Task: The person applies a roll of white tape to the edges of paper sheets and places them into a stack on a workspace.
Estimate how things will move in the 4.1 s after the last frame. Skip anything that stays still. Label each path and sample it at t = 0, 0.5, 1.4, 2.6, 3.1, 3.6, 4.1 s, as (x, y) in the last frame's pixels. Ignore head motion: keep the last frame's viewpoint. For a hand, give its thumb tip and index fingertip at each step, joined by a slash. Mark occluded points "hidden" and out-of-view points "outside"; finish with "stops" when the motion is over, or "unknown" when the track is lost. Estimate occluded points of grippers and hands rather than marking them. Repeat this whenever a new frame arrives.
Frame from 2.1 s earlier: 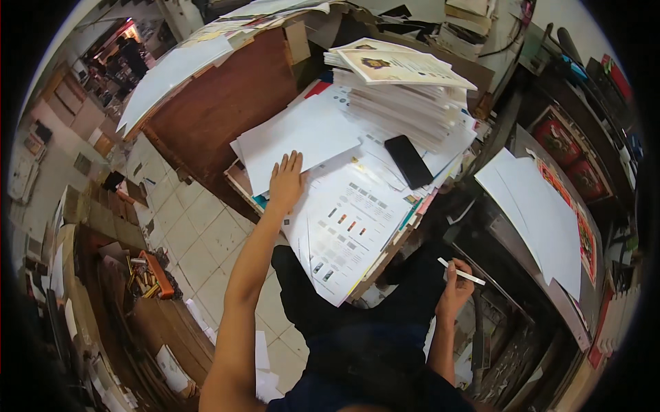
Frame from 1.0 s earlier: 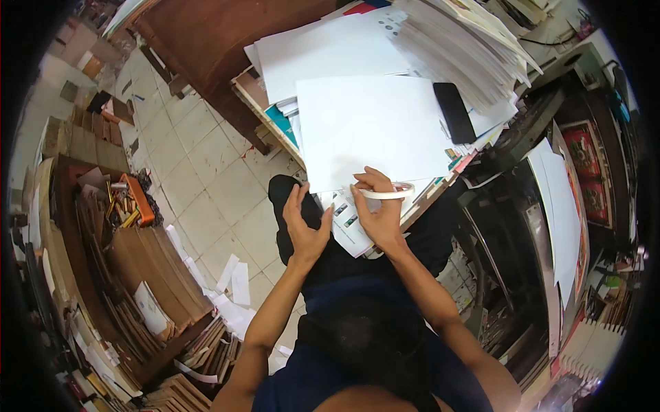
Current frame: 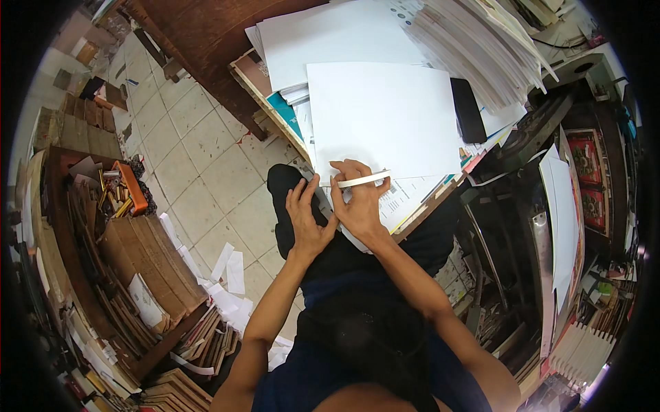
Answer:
white tape roll: (365, 179) (363, 187) (463, 169) (455, 174) (425, 203) (465, 201) (463, 201)
white paper sheet: (383, 122) (382, 121) (380, 122) (379, 123) (371, 133) stops
left hand: (335, 208)/(314, 180) (330, 204)/(321, 180) (324, 197)/(317, 181) (318, 196)/(313, 181) (383, 183)/(391, 155) stops
right hand: (334, 180)/(332, 161) (330, 182)/(331, 170) (433, 163)/(441, 149) (430, 168)/(433, 158) (400, 189)/(403, 180) (441, 192)/(448, 182) (439, 192)/(444, 184)

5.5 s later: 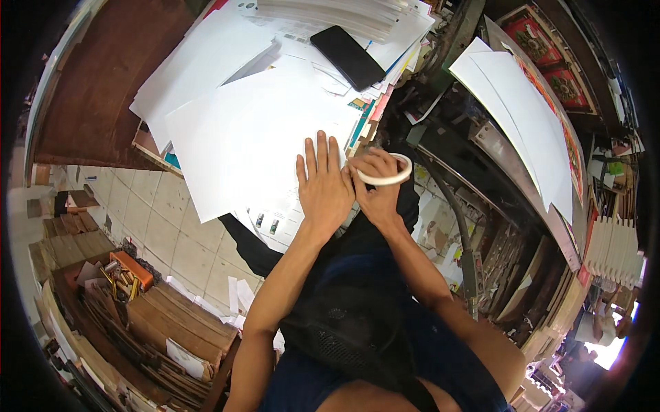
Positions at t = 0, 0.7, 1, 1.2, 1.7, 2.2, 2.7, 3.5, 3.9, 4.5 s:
white tape roll: (385, 170) (427, 191) (441, 188) (431, 189) (427, 186) (431, 188) (402, 185) (369, 206) (377, 198) (407, 166)
white paper sheet: (258, 142) (298, 195) hidden hidden hidden hidden hidden hidden hidden hidden
white paper sheet: (201, 67) (201, 67) (201, 67) (201, 67) (201, 67) (223, 78) (261, 119) (261, 119) (261, 119) (257, 107)
left hand: (344, 165)/(329, 136) (312, 243)/(318, 206) unknown
right hand: (355, 167)/(352, 160) (411, 175)/(409, 167) (420, 172)/(419, 165) (417, 176)/(416, 168) (422, 175)/(413, 167) (448, 183)/(422, 159) (427, 189)/(400, 143) (359, 208)/(357, 171) (349, 201)/(361, 159) (366, 166)/(388, 126)

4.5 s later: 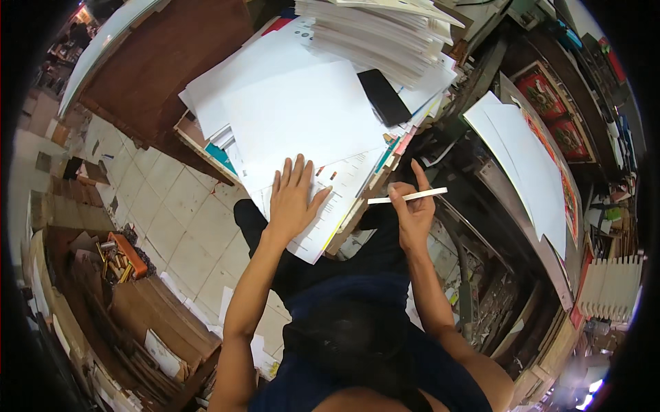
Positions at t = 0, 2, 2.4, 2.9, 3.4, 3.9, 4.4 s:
white tape roll: (424, 194) (311, 184) (386, 146) (400, 148) (397, 150) stops
left hand: (322, 190)/(303, 158) (287, 213)/(265, 195) (284, 212)/(264, 196) (284, 213)/(264, 196) (283, 213)/(263, 197) (281, 212)/(262, 196) (277, 207)/(261, 194)
right hand: (390, 189)/(412, 160) (280, 184)/(279, 159) (355, 145)/(357, 133) (369, 146)/(374, 134) (367, 149)/(369, 139) (367, 148)/(368, 139) (364, 150)/(364, 144)

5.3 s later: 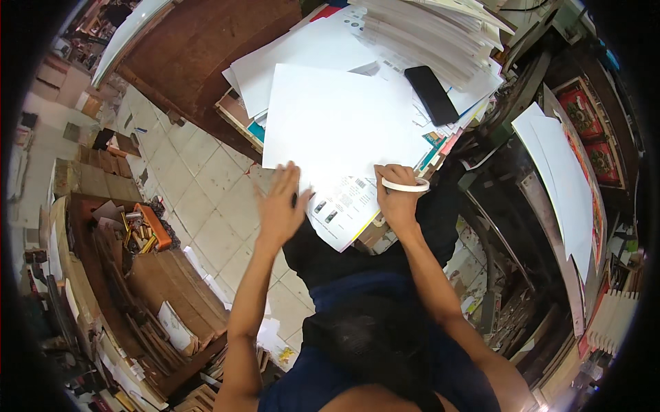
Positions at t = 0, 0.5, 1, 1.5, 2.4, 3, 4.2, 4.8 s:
white tape roll: (405, 184) (406, 189) (465, 185) (460, 184) (459, 182) (460, 193) (497, 231) (503, 236)
white paper sheet: (338, 122) (345, 122) (347, 126) (347, 127) (345, 128) (349, 143) (349, 153) hidden
left hand: (307, 189)/(298, 165) (352, 170)/(350, 139) (365, 170)/(365, 147) (365, 170)/(365, 148) (364, 171)/(365, 149) (407, 186)/(406, 160) (383, 196)/(365, 151) unknown
right hand: (379, 173)/(378, 166) (378, 174)/(379, 168) (439, 172)/(444, 161) (434, 173)/(440, 163) (433, 175)/(437, 164) (434, 187)/(437, 175) (472, 207)/(475, 198) (486, 216)/(490, 206)

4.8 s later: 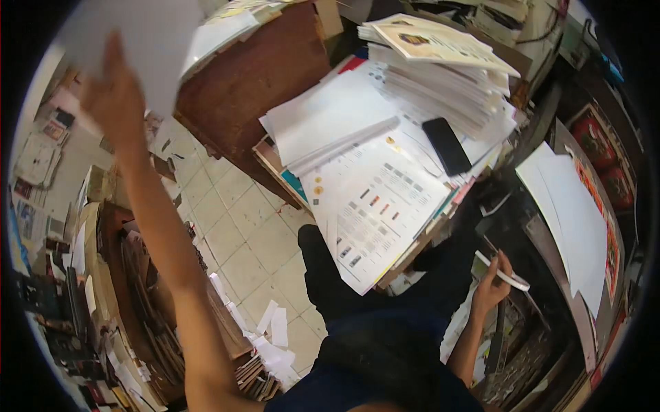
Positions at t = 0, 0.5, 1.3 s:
white tape roll: (511, 279) (508, 281) (497, 270)
white paper sheet: (134, 41) (188, 58) (196, 52)
white paper sheet: (330, 113) (330, 113) (376, 180)
left hand: (138, 38)/(136, 34) (248, 37)/(220, 26) (373, 221)/(380, 195)
right hand: (496, 261)/(500, 251) (492, 265)/(496, 255) (480, 254)/(485, 244)

